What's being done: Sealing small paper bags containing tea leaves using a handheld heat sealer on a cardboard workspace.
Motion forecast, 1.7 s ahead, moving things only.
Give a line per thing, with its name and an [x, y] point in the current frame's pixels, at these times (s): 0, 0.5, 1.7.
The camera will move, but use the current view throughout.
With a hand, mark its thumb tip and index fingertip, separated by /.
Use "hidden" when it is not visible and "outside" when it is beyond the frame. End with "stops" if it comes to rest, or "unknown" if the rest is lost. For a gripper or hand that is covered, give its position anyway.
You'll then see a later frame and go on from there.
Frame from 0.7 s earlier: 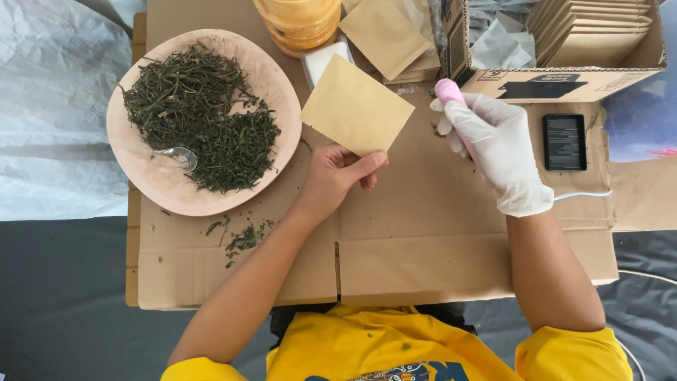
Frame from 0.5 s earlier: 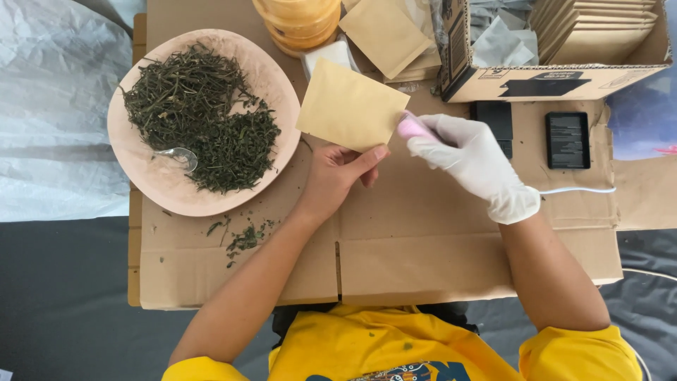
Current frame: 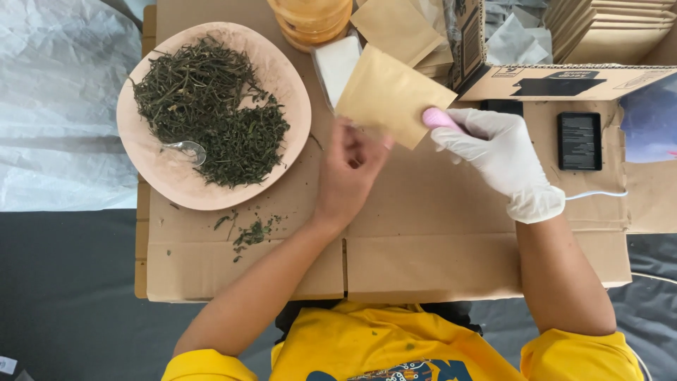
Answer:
small kraft paper bag: [395, 96] [390, 182] [383, 192]
pink handheld heat sealer: [449, 124] [424, 172] [415, 183]
left hand: [390, 141]/[371, 135] [408, 161]/[406, 144] [392, 159]/[390, 159]
right hand: [432, 131]/[435, 114] [405, 188]/[407, 161] [401, 199]/[401, 178]

